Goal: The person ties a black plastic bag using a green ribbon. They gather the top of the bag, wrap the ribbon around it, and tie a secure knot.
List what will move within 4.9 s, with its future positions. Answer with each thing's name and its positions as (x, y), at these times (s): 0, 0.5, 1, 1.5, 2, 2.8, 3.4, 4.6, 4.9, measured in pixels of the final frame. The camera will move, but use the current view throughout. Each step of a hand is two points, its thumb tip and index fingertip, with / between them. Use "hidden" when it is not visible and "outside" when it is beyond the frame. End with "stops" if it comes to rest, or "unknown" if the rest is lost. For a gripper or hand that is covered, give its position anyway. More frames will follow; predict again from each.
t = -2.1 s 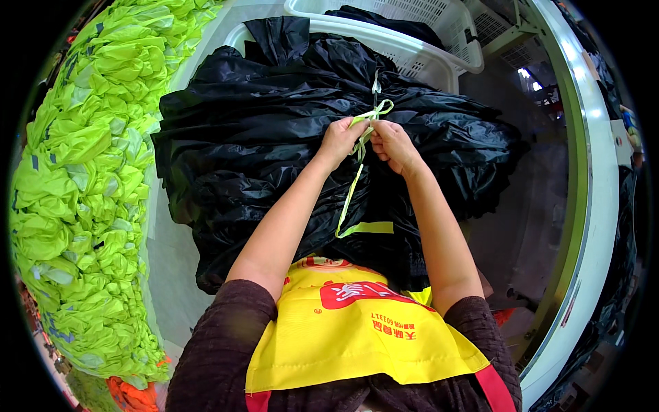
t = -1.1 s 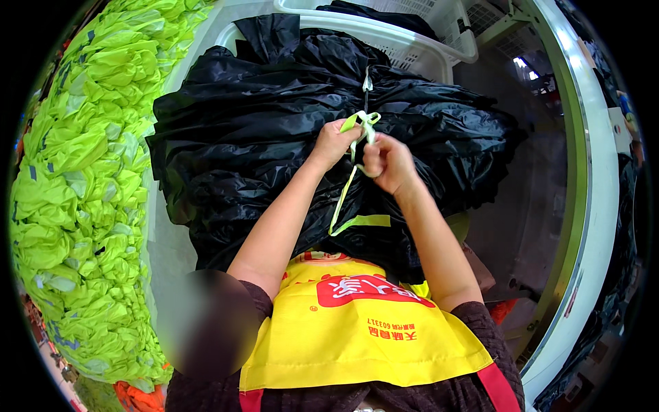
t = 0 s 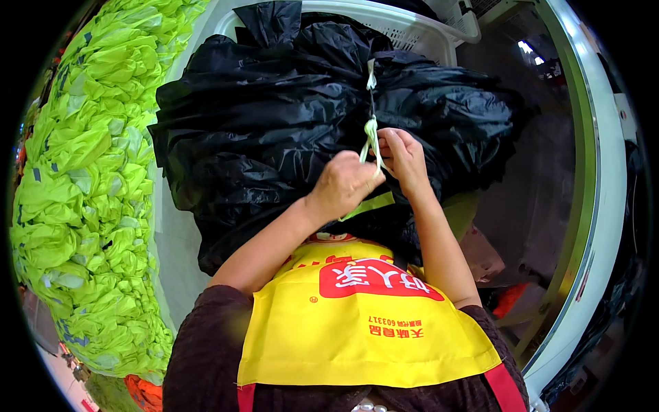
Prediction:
green ribbon: (372, 146) (366, 131) (368, 137) (365, 132) (365, 128) (364, 123) stops
left hand: (377, 179)/(372, 178) (364, 141)/(353, 142) (368, 112)/(369, 107) (366, 105)/(367, 101) (362, 97)/(363, 100) (360, 96)/(360, 97) (365, 94)/(363, 93) (359, 87)/(356, 91) (363, 94)/(362, 97)
right hand: (387, 132)/(375, 138) (376, 112)/(374, 117) (375, 117)/(380, 121) (375, 102)/(372, 105) (373, 97)/(375, 98) (375, 94)/(375, 92) (374, 95)/(378, 91) (370, 86)/(372, 83) (372, 93)/(372, 89)

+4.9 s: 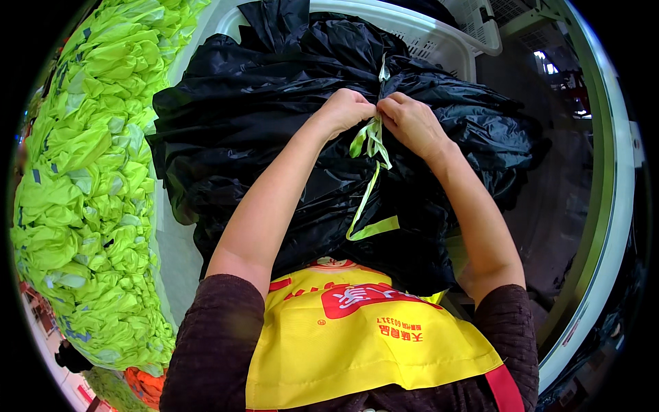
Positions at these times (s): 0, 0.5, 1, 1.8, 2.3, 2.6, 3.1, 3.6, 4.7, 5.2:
left hand: (374, 113)/(373, 116) (376, 113)/(370, 113) (379, 112)/(379, 114) (373, 108)/(372, 106) (380, 107)/(378, 103) (371, 104)/(369, 101) (378, 107)/(380, 105) (374, 101)/(374, 99) (373, 103)/(372, 97) (384, 113)/(385, 112)
right hand: (384, 114)/(385, 109) (388, 114)/(391, 108) (391, 114)/(392, 110) (387, 111)/(388, 107) (389, 111)/(392, 108) (386, 114)/(390, 111) (387, 115)/(390, 112) (388, 113)/(393, 111) (397, 116)/(391, 119) (413, 107)/(408, 113)

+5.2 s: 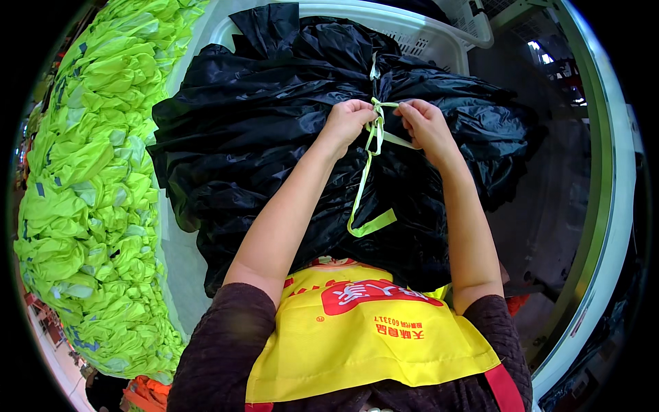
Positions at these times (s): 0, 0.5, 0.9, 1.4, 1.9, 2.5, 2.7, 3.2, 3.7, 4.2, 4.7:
left hand: (376, 112)/(377, 110) (373, 111)/(373, 109) (374, 109)/(377, 108) (375, 106)/(374, 101) (367, 109)/(371, 105) (365, 106)/(370, 104) (366, 107)/(372, 104) (366, 105)/(369, 99) (359, 103)/(357, 101) (370, 106)/(368, 102) (364, 106)/(364, 98)
right hand: (404, 104)/(399, 109) (383, 105)/(387, 97) (383, 98)/(382, 105) (388, 92)/(389, 90) (382, 109)/(383, 104) (377, 106)/(381, 107) (376, 103)/(376, 106) (376, 102)/(377, 108) (376, 104)/(381, 100) (376, 103)/(381, 101) (378, 99)/(381, 99)

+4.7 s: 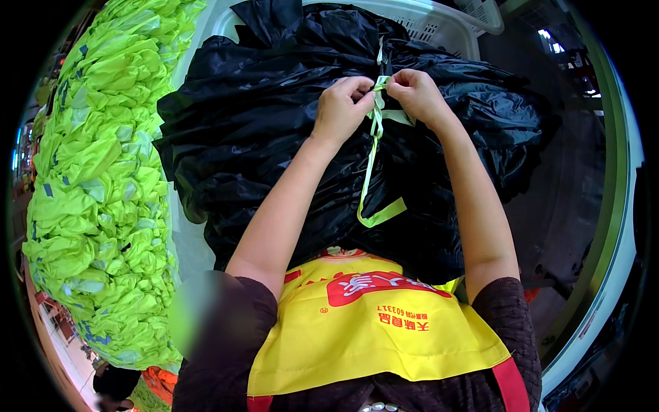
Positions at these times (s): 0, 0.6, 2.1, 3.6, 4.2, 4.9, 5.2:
left hand: (371, 94)/(371, 85) (365, 94)/(365, 90) (374, 95)/(374, 92) (372, 99)/(375, 83) (367, 105)/(379, 85) (372, 106)/(374, 93) (370, 114)/(371, 110)
right hand: (385, 86)/(388, 86) (386, 91)/(388, 89) (392, 89)/(389, 82) (390, 96)/(391, 92) (391, 97)/(389, 91) (388, 105)/(386, 103) (384, 85)/(378, 79)

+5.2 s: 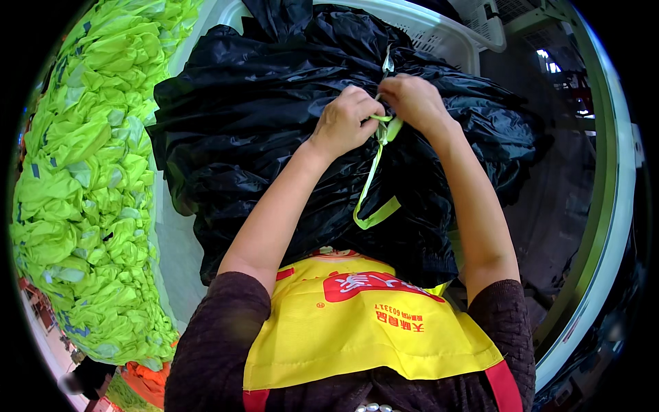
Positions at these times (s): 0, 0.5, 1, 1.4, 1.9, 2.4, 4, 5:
green ribbon: (384, 132) (388, 126) (391, 136) (381, 135) (366, 132) (322, 212) (382, 333) (283, 234)
left hand: (375, 117)/(376, 114) (366, 106)/(370, 99) (355, 116)/(361, 105) (383, 101)/(383, 91) (337, 80)/(344, 82) (237, 153)/(251, 141) (360, 295)/(361, 289) (264, 154)/(265, 148)
right hand: (390, 91)/(384, 85) (437, 143)/(431, 146) (462, 168)/(440, 164) (393, 120)/(401, 90) (384, 119)/(387, 115) (389, 250)/(386, 236) (418, 386)/(407, 387) (513, 108)/(492, 145)

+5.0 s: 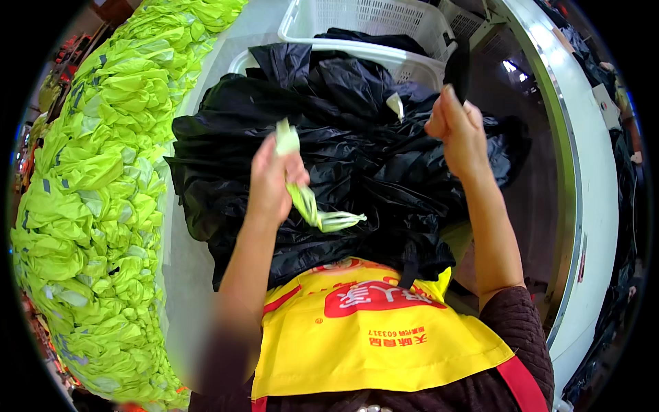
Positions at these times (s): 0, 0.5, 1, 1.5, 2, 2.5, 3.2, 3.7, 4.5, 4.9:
green ribbon: (306, 204) (361, 89) (385, 110) (367, 133) (353, 126) (350, 121) (350, 128) (373, 64) (366, 97) (390, 89)
black fabric strip: (456, 72) (405, 63) (414, 59) (387, 64) (363, 81) (350, 82) (351, 95) (365, 109) (345, 118) (371, 105)
left hand: (293, 142)/(293, 138) (387, 24)/(380, 27) (396, 86)/(398, 83) (395, 88)/(392, 83) (366, 88)/(369, 86) (353, 81)/(356, 76) (353, 90)/(361, 84) (368, 85)/(371, 74) (357, 112)/(353, 109) (386, 98)/(376, 101)
right hand: (444, 85)/(440, 114) (387, 68)/(377, 74) (399, 62)/(394, 71) (378, 66)/(383, 63) (381, 82)/(382, 91) (362, 73)/(358, 77) (361, 89)/(360, 94) (386, 50)/(365, 65) (384, 58)/(377, 60) (407, 46)/(405, 41)

